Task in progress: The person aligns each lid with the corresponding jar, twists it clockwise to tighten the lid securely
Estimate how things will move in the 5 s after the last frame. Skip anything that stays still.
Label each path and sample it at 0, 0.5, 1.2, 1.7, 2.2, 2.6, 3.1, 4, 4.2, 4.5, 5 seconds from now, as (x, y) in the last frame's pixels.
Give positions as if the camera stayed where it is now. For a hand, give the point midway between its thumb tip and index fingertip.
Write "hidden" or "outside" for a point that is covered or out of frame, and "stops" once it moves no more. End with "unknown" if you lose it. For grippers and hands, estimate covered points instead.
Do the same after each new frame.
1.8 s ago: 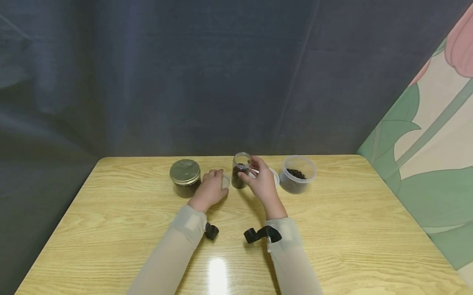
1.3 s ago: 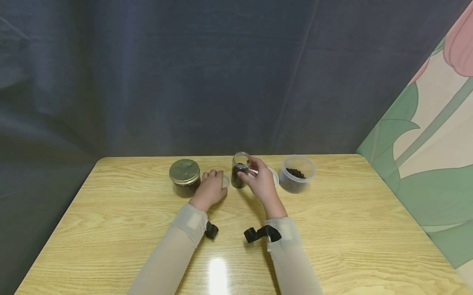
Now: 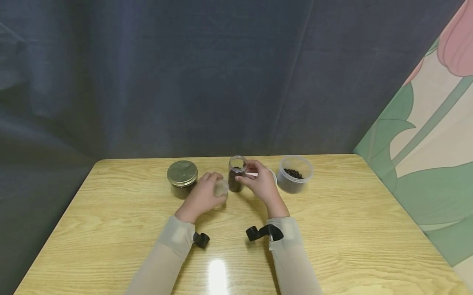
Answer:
tall clear jar with dark contents: (236, 175) (234, 177) (227, 184) (224, 188) (223, 191) stops
small translucent plastic lid: (220, 188) (216, 178) (209, 166) (209, 166) (212, 170) (218, 173) (222, 176) stops
left hand: (230, 186) (225, 176) (217, 165) (216, 166) (216, 170) (220, 174) (224, 179) stops
right hand: (246, 170) (244, 173) (237, 179) (234, 184) (232, 185) (232, 186) (232, 186) (232, 189) stops

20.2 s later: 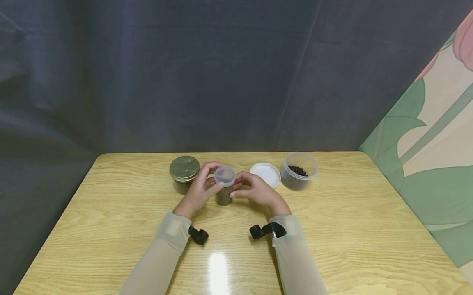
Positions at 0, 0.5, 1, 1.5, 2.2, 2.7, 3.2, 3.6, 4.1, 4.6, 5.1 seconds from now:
tall clear jar with dark contents: (224, 191) (224, 191) (225, 192) (224, 191) (224, 190) (226, 186) (227, 181) (228, 178) stops
small translucent plastic lid: (225, 175) (225, 176) (225, 175) (224, 176) (224, 175) (226, 172) (227, 166) (228, 163) stops
left hand: (229, 173) (231, 175) (230, 175) (228, 179) (229, 184) (231, 181) (230, 177) (231, 172) (229, 168) stops
right hand: (235, 189) (235, 190) (235, 190) (235, 190) (235, 190) (237, 186) (238, 181) (238, 178) (238, 174) stops

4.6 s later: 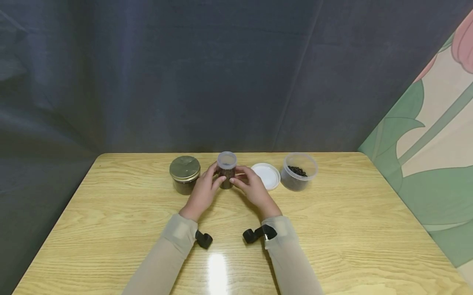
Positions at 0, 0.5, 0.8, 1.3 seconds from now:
right hand: (237, 174) (237, 173) (240, 171) (245, 165)

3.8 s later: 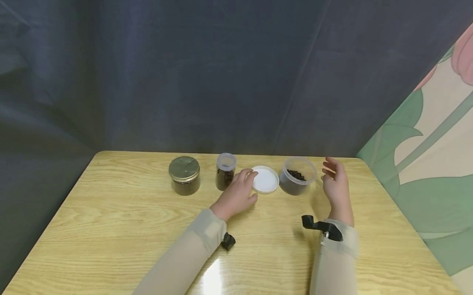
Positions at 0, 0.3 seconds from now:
right hand: (334, 166) (321, 172)

